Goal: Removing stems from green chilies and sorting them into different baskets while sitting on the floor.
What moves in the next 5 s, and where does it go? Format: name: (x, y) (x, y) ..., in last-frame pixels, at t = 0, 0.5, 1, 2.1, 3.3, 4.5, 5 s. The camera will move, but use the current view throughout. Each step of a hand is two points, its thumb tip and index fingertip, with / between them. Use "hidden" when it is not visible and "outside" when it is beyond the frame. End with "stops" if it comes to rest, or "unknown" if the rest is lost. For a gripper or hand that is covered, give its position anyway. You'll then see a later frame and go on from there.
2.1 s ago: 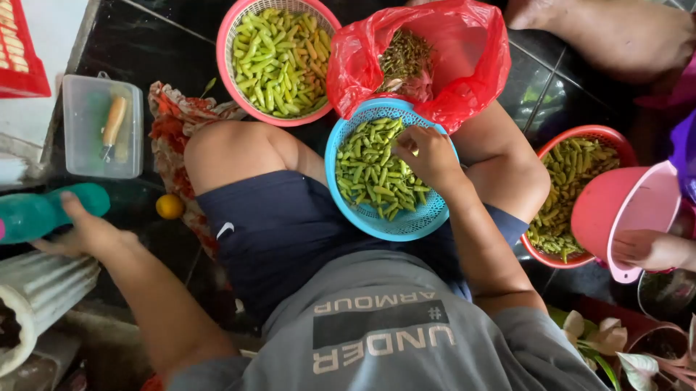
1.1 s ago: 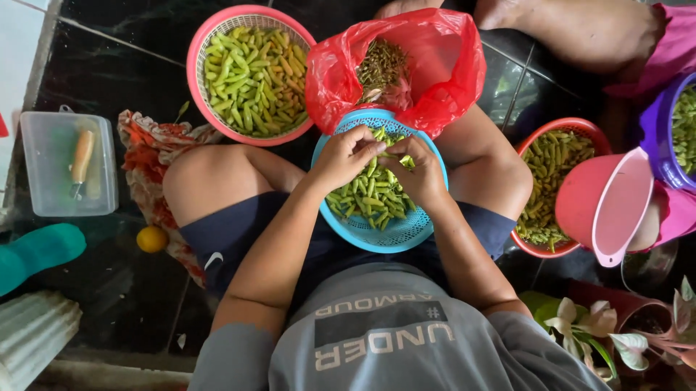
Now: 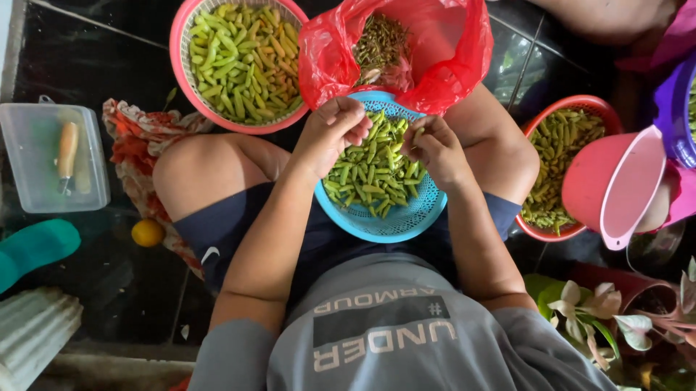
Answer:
handful of green chilies: (416, 136) (404, 141) (393, 121) (402, 129) (384, 141) (361, 144) (393, 139)
left hand: (364, 110)/(362, 110) (361, 118)/(371, 122) (377, 127)/(375, 145) (356, 108)/(361, 128) (374, 132)/(365, 140) (343, 110)/(352, 112) (378, 145)/(371, 137)
right hand: (416, 139)/(413, 125) (391, 147)/(393, 142) (392, 120)/(390, 115) (414, 112)/(412, 109) (373, 149)/(382, 138) (352, 152)/(355, 145) (379, 147)/(382, 137)

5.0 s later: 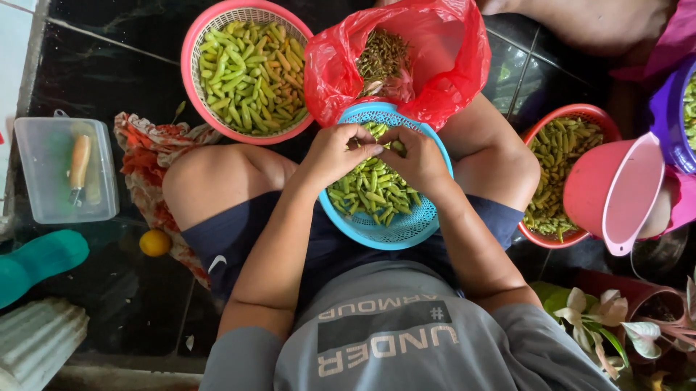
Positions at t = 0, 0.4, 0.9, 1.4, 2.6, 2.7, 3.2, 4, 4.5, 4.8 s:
small bunch of chili stems: (353, 142) (354, 141) (354, 140) (353, 137) hidden hidden (352, 135) (344, 133) (338, 132) hidden
left hand: (379, 151)/(372, 144) (376, 140)/(375, 144) (379, 143)/(377, 143) (376, 138)/(377, 142) (337, 115)/(346, 111) (338, 116)/(349, 112) (374, 138)/(366, 136) (363, 122)/(362, 130) (345, 117)/(355, 122) (352, 123)/(360, 124)
right hand: (380, 154)/(383, 144) (378, 150)/(386, 140) (381, 150)/(387, 141) (377, 153)/(383, 142) (372, 136)/(377, 134) (364, 142)/(375, 140) (376, 149)/(384, 137) (389, 139)/(388, 136) (349, 157)/(358, 157) (355, 156)/(362, 152)

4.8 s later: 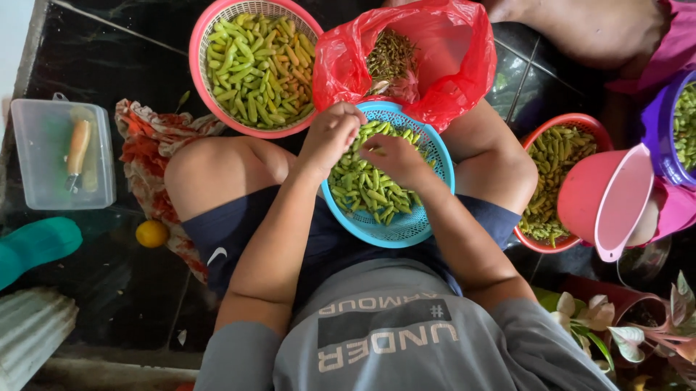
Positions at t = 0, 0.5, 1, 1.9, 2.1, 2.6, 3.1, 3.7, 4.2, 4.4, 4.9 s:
handful of green chilies: (396, 134) (393, 129) (400, 127) (417, 131) (418, 129) (419, 126) (421, 123) (415, 126) (410, 129) (414, 130) hidden
left hand: (357, 122)/(365, 123) (382, 138)/(383, 149) (383, 137)/(381, 146) (365, 123)/(371, 132) (358, 123)/(369, 128) (364, 125)/(377, 127) (394, 125)/(389, 128) (394, 127)/(394, 136) (403, 130)/(404, 141) (375, 115)/(379, 127) (345, 113)/(353, 112)
right hand: (358, 155)/(364, 151) (396, 132)/(390, 127) (402, 121)/(396, 121) (420, 110)/(414, 106) (383, 131)/(381, 129) (366, 145)/(371, 139) (407, 120)/(408, 115) (411, 109)/(408, 112) (413, 111)/(411, 125) (425, 117)/(416, 113) (358, 147)/(362, 144)

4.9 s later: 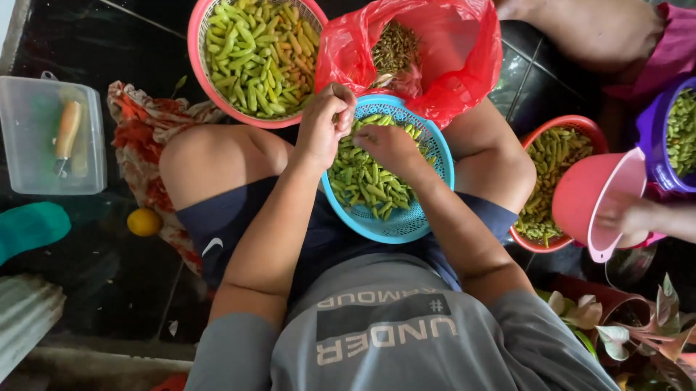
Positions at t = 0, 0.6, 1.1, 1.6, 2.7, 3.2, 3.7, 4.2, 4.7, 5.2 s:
handful of green chilies: hidden hidden (396, 133) (397, 124) (395, 124) (402, 118) (403, 122) (409, 132) hidden hidden
left hand: (345, 104)/(354, 103) (352, 113)/(363, 108) (383, 140)/(386, 136) (383, 129)/(382, 123) (380, 111)/(380, 114) (383, 113)/(380, 113) (382, 123)/(383, 116) (377, 113)/(384, 109) (353, 95)/(353, 114) (367, 99)/(362, 121)
right hand: (355, 140)/(359, 137) (341, 157)/(344, 155) (395, 124)/(397, 133) (405, 112)/(397, 115) (395, 115)/(388, 107) (397, 113)/(397, 107) (396, 117)/(395, 112) (419, 108)/(411, 113) (377, 158)/(374, 152) (359, 172)/(364, 163)

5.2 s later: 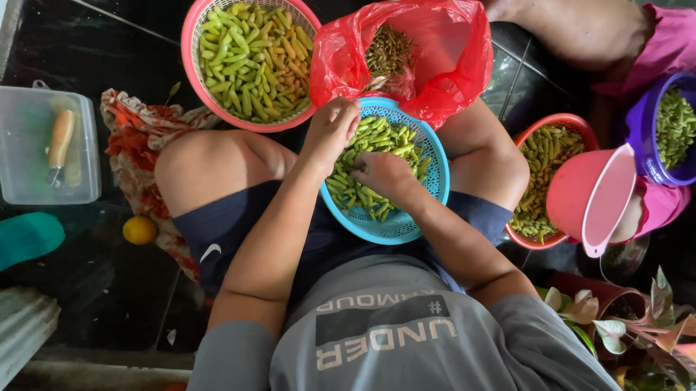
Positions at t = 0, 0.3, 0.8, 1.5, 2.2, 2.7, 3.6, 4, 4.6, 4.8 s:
handful of green chilies: hidden hidden (394, 162) (390, 138) hidden hidden hidden hidden hidden hidden
handful of green chilies: hidden hidden hidden hidden hidden hidden hidden hidden (394, 128) (388, 115)
small bunch of chili stems: hidden hidden hidden hidden (351, 125) (356, 116) (349, 115) (337, 124) (351, 124) (355, 124)
left hand: (361, 102)/(356, 125) (363, 109)/(361, 125) (395, 138)/(398, 139) (374, 121)/(373, 133) (352, 111)/(357, 110) (354, 93)/(361, 102) (348, 92)/(354, 103) (339, 109)/(343, 110) (357, 108)/(361, 115) (375, 128)/(379, 120)
right hand: (354, 175)/(360, 166) (362, 171)/(367, 169) (390, 152)/(391, 151) (375, 146)/(382, 136) (297, 27)/(292, 35) (326, 154)/(314, 106) (416, 153)/(403, 120) (390, 122)/(386, 117) (380, 133)/(380, 124) (387, 119)/(383, 129)

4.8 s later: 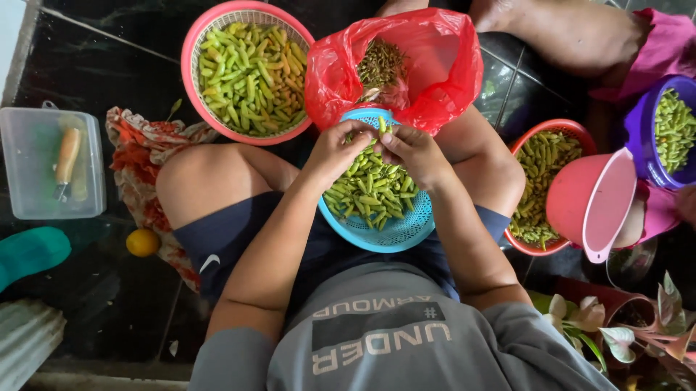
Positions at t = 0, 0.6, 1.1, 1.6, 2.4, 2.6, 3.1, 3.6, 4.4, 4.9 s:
handful of green chilies: (382, 127) (371, 116) (382, 122) (381, 125) (384, 133) (392, 128) (379, 138) (369, 146) (381, 139) (383, 134)
left hand: (370, 140)/(373, 133) (368, 126)/(369, 116) (375, 135)/(376, 135) (372, 138)/(374, 140) (378, 141)/(377, 141) (377, 136)/(378, 138) (361, 124)/(366, 141) (349, 110)/(355, 136) (380, 145)/(379, 152) (378, 143)/(379, 142)
right hand: (381, 132)/(377, 141) (377, 148)/(375, 139) (383, 133)/(386, 129) (389, 133)/(385, 130) (392, 118)/(388, 128) (398, 115)/(393, 125) (362, 140)/(369, 139) (360, 153)/(366, 143) (387, 129)/(389, 130) (392, 119)/(389, 128)

